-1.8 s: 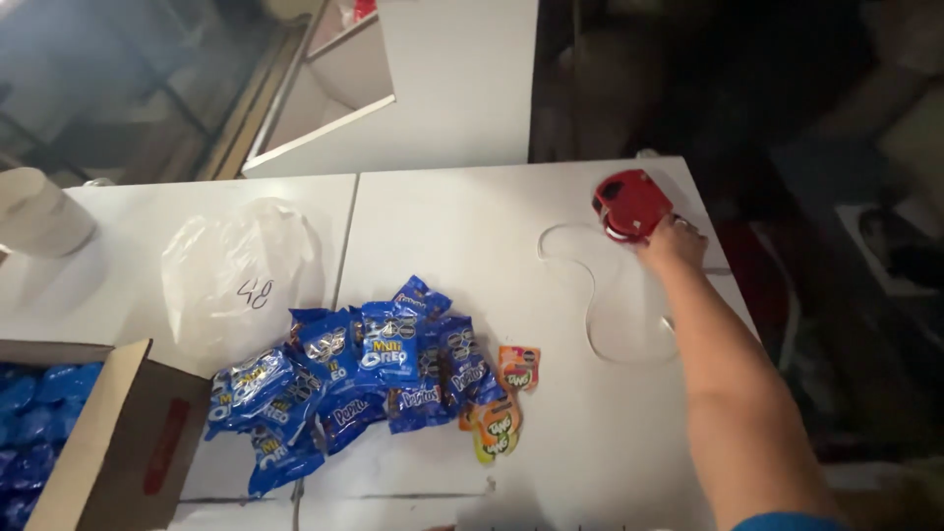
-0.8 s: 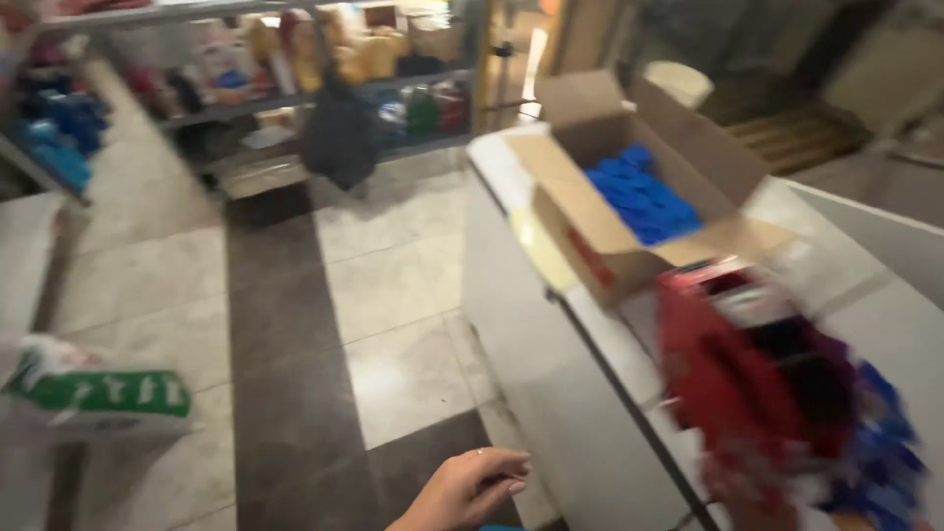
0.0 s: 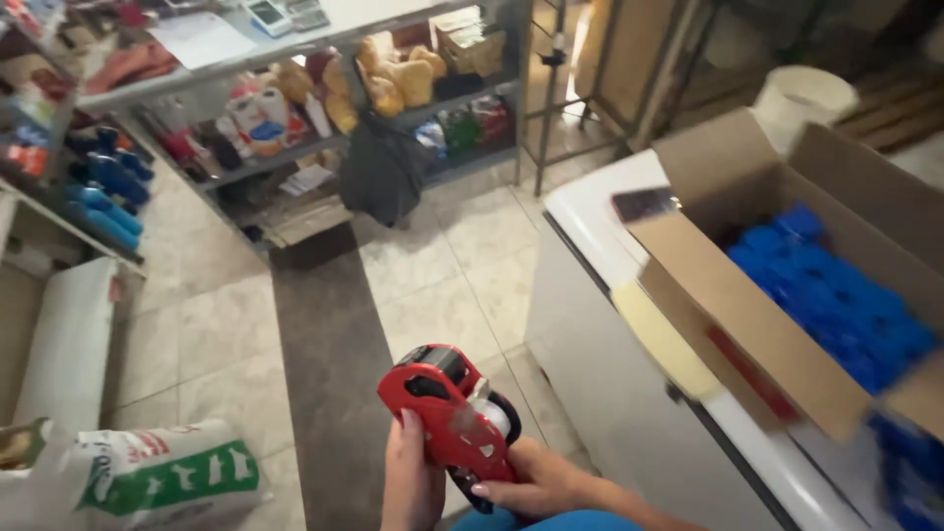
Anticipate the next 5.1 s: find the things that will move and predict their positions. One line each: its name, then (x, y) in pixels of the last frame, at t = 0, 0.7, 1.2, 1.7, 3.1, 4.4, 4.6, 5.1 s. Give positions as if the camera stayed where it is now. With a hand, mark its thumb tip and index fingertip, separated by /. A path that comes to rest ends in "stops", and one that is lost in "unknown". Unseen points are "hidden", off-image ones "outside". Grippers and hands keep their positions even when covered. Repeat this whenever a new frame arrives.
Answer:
red price label gun: (448, 413) (388, 271) (286, 188) (255, 70) (212, 25) (189, 2) stops
thin-framed eyeglasses: hidden hidden hidden hidden (124, 43) outside outside outside
left hand: (403, 409)/(432, 386) (320, 249)/(359, 242) (245, 184)/(260, 181) (153, 75)/(143, 71) (127, 57)/(128, 57) outside outside outside
right hand: (478, 490)/(475, 481) (402, 318)/(406, 290) (307, 223)/(304, 226) (268, 97)/(279, 95) (226, 50)/(235, 23) outside/(204, 11) outside/(171, 4) outside

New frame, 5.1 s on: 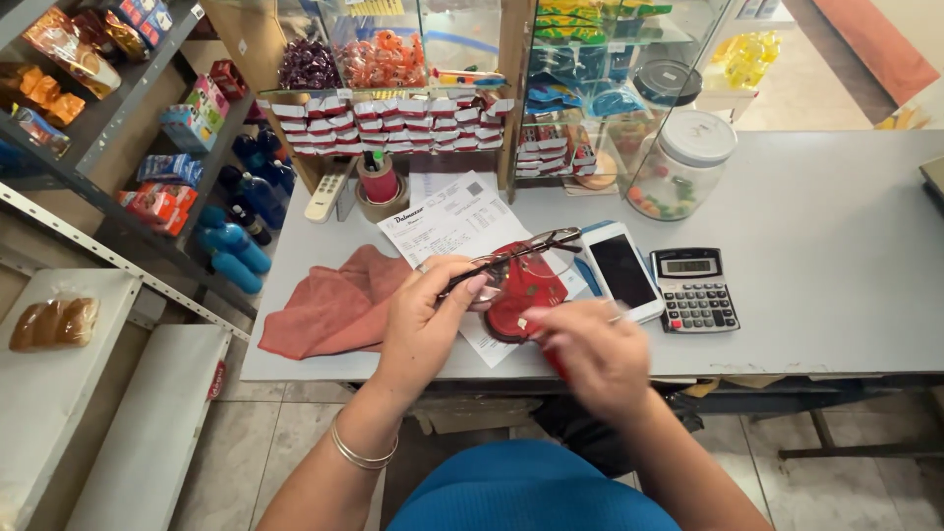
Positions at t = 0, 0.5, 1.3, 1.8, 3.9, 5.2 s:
red price label gun: (524, 292) (524, 292) (524, 292) (524, 292) (524, 292) (411, 403)
thin-framed eyeglasses: (516, 254) (503, 273) (511, 267) (557, 300) hidden hidden
left hand: (476, 277)/(484, 276) (473, 290)/(476, 290) (474, 288)/(479, 276) (518, 310)/(519, 301) (442, 403)/(474, 403) (335, 374)/(388, 344)
right hand: (544, 332)/(532, 315) (612, 282)/(581, 287) (622, 488)/(583, 462) (623, 308)/(615, 287) unknown

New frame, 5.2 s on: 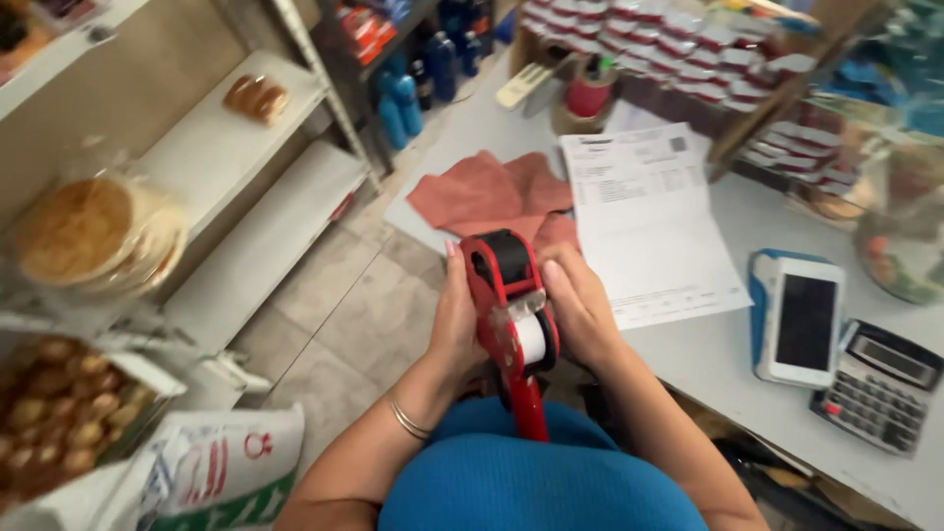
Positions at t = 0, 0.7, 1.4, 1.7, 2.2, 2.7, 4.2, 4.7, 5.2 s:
red price label gun: (509, 307) (498, 310) (350, 452) (356, 522) outside (299, 513) (312, 479) (309, 490) (313, 492)
left hand: (454, 246)/(508, 247) (440, 242)/(481, 260) (231, 438)/(291, 409) (236, 522)/(299, 486) outside/(262, 520) (176, 490)/(250, 479) (203, 455)/(265, 446) (197, 462)/(266, 451) (202, 464)/(268, 452)
right hand: (556, 262)/(531, 267) (535, 267)/(514, 284) (356, 390)/(345, 411) (351, 452)/(344, 475) (321, 478)/(312, 503) (321, 444)/(304, 460) (331, 412)/(313, 435) (324, 419)/(308, 442) (325, 421)/(310, 443)

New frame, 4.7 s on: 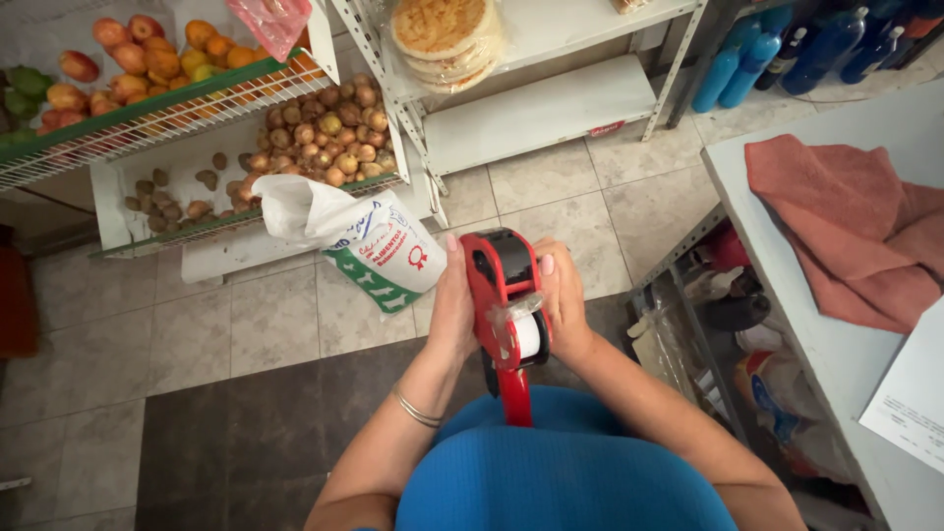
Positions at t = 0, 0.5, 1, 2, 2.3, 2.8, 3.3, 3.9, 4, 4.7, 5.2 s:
red price label gun: (504, 302) (504, 306) (504, 309) (508, 317) (506, 316) (509, 321) (509, 324) (514, 326) (514, 326) (513, 332) (514, 334)
left hand: (451, 222)/(486, 254) (452, 226)/(486, 256) (456, 228)/(491, 257) (452, 240)/(487, 266) (448, 241)/(485, 264) (452, 241)/(489, 268) (457, 245)/(494, 273) (464, 249)/(499, 280) stops
right hand: (555, 264)/(524, 271) (551, 267)/(522, 274) (547, 274)/(525, 272) (557, 277)/(528, 284) (557, 278)/(527, 288) (560, 280)/(531, 285) (552, 282)/(533, 297) (559, 291)/(541, 280) (561, 282)/(544, 286) (555, 294)/(537, 304) (560, 307)/(541, 297)

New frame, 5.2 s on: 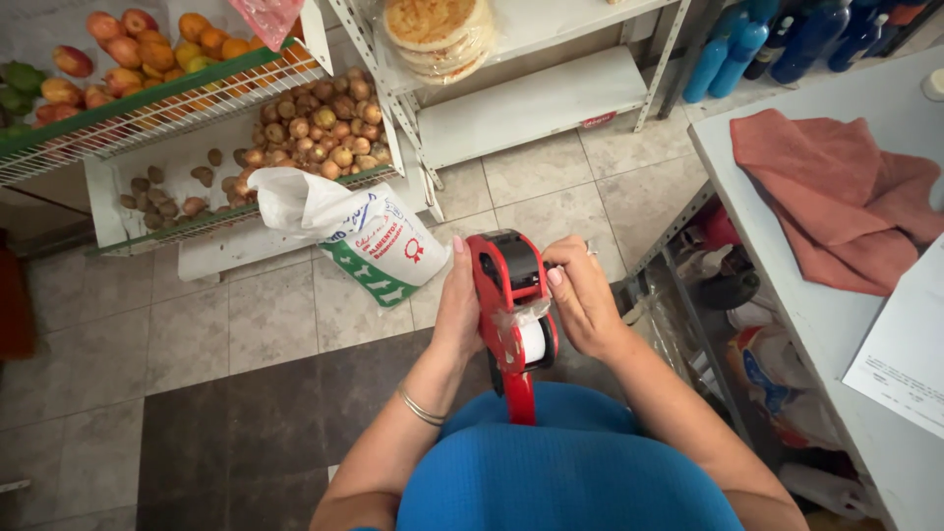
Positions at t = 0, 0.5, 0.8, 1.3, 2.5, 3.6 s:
right hand: (554, 274)/(536, 267) (554, 266)/(536, 281) (557, 273)/(535, 277) (559, 281)/(540, 274) (558, 275)/(539, 290) (560, 287)/(540, 294)

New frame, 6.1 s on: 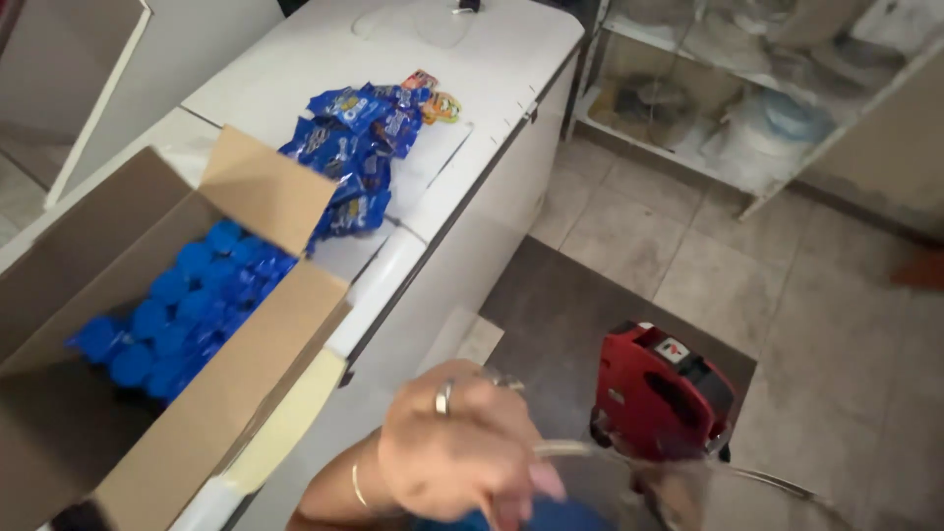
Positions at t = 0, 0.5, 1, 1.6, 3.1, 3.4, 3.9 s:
red price label gun: hidden (693, 228) (611, 98) (505, 64) (476, 62) (475, 55) (473, 53)
thin-framed eyeglasses: (634, 475) (503, 79) (449, 64) (422, 38) stops
blue Mini Oreo packet: (351, 106) (351, 106) (351, 106) (351, 106) (367, 63) (368, 87) (378, 88)
left hand: (483, 495)/(531, 487) (483, 96)/(483, 96) (439, 90)/(442, 83) (324, 127)/(302, 153) (338, 57)/(342, 72) (351, 89)/(349, 92) (395, 124)/(355, 129)

